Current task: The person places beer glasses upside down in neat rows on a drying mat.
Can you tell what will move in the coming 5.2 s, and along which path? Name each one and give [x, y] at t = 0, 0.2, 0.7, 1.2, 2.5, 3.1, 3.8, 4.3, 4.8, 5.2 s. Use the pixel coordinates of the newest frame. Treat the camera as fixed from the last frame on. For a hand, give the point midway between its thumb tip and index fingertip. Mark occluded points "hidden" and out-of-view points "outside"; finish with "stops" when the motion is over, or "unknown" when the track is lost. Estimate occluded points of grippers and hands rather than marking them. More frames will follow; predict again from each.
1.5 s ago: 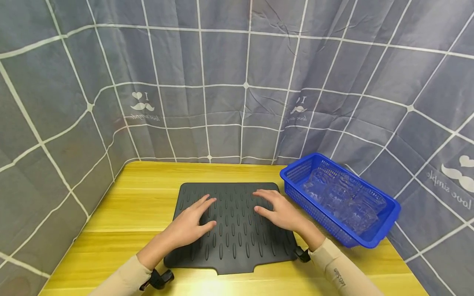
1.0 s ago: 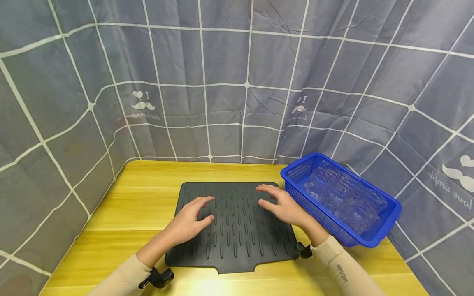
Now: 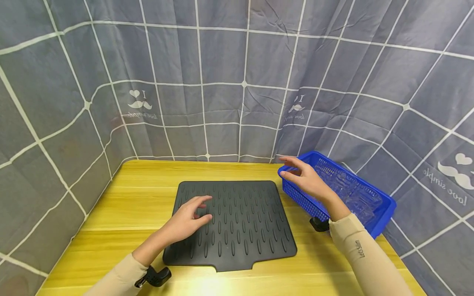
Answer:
clear glass beer mug with handle: [314, 181] [314, 181] [314, 181] [314, 181] [314, 181] [314, 181] [313, 180] [313, 174] [312, 167] [309, 165]
right hand: [278, 166] [285, 161] [300, 153] [308, 157] [310, 172] [310, 173] [310, 171] [313, 163] [315, 155] [315, 152]

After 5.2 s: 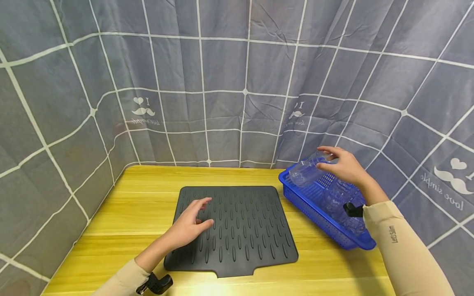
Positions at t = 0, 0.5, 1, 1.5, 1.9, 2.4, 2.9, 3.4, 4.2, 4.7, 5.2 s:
clear glass beer mug with handle: [309, 169] [299, 170] [288, 175] [275, 186] [267, 192] [261, 197] [256, 200] [247, 202] [241, 203] [237, 203] [231, 204]
left hand: [211, 210] [211, 211] [210, 208] [213, 205] [215, 204] [223, 203] [227, 203] [227, 203] [223, 203] [219, 199] [216, 196]
right hand: [315, 157] [312, 157] [303, 162] [291, 173] [284, 179] [277, 186] [273, 190] [264, 194] [258, 196] [254, 199] [255, 201]

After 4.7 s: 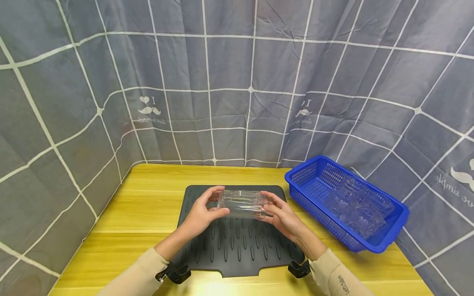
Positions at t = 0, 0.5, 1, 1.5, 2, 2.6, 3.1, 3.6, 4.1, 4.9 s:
clear glass beer mug with handle: [242, 203] [236, 204] [225, 197] [212, 187] [204, 181] [198, 182] stops
left hand: [224, 199] [221, 196] [214, 188] [204, 178] [199, 170] [196, 170] [196, 170] [199, 170] stops
right hand: [259, 199] [261, 201] [259, 209] [261, 208] [263, 210] [264, 211] unknown

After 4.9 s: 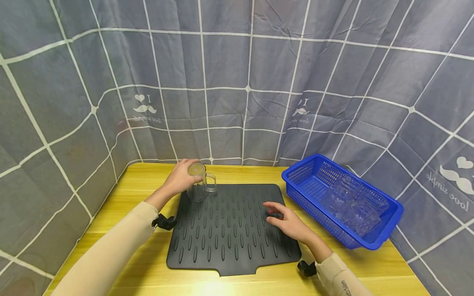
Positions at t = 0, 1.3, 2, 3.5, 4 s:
left hand: [198, 169] [188, 174] [201, 191] [213, 209] [213, 211]
right hand: [262, 211] [264, 210] [263, 208] [296, 179] [311, 174]

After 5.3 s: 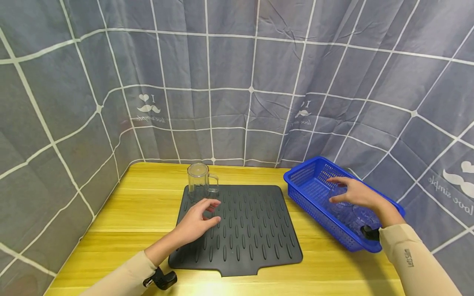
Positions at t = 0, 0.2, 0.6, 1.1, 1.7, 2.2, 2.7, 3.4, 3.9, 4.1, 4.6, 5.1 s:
clear glass beer mug with handle: [339, 201] [339, 201] [338, 200] [335, 197] [328, 184] [323, 176] [314, 174] [303, 183] [294, 191] [290, 195] [279, 201] [272, 203]
left hand: [219, 212] [219, 212] [219, 212] [218, 212] [218, 211] [218, 211] [218, 210] [224, 211] [225, 212] [226, 212] [227, 212] [230, 211]
right hand: [326, 191] [327, 194] [328, 197] [329, 193] [331, 175] [329, 166] [327, 164] [318, 172] [311, 180] [306, 183] [295, 189] [288, 192]

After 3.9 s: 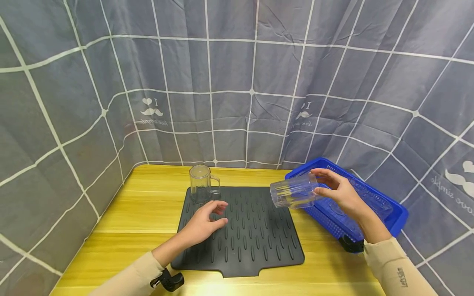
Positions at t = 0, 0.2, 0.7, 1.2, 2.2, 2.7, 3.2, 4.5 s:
clear glass beer mug with handle: [294, 192] [290, 195] [278, 201] [271, 203] [258, 207] [252, 208] [253, 206] [249, 184]
left hand: [226, 213] [226, 213] [227, 213] [230, 211] [236, 210] [235, 208] [236, 204] [243, 173]
right hand: [311, 181] [306, 184] [295, 190] [288, 193] [276, 198] [270, 200] [272, 198] [277, 201]

